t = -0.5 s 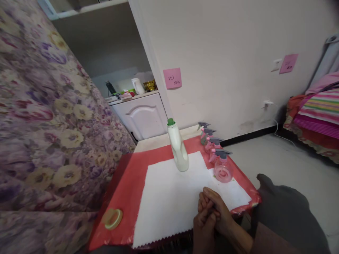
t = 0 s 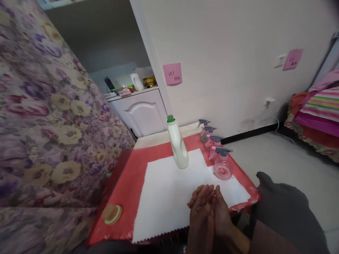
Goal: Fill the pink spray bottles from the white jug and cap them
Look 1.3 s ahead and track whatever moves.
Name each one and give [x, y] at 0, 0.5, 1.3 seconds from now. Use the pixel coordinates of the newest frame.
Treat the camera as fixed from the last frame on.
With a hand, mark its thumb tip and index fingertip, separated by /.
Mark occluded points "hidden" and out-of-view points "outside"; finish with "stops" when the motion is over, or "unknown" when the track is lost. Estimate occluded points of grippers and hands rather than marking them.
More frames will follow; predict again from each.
right hand: [215, 185]/[201, 195] [198, 200]/[191, 216] [206, 194]/[204, 204]

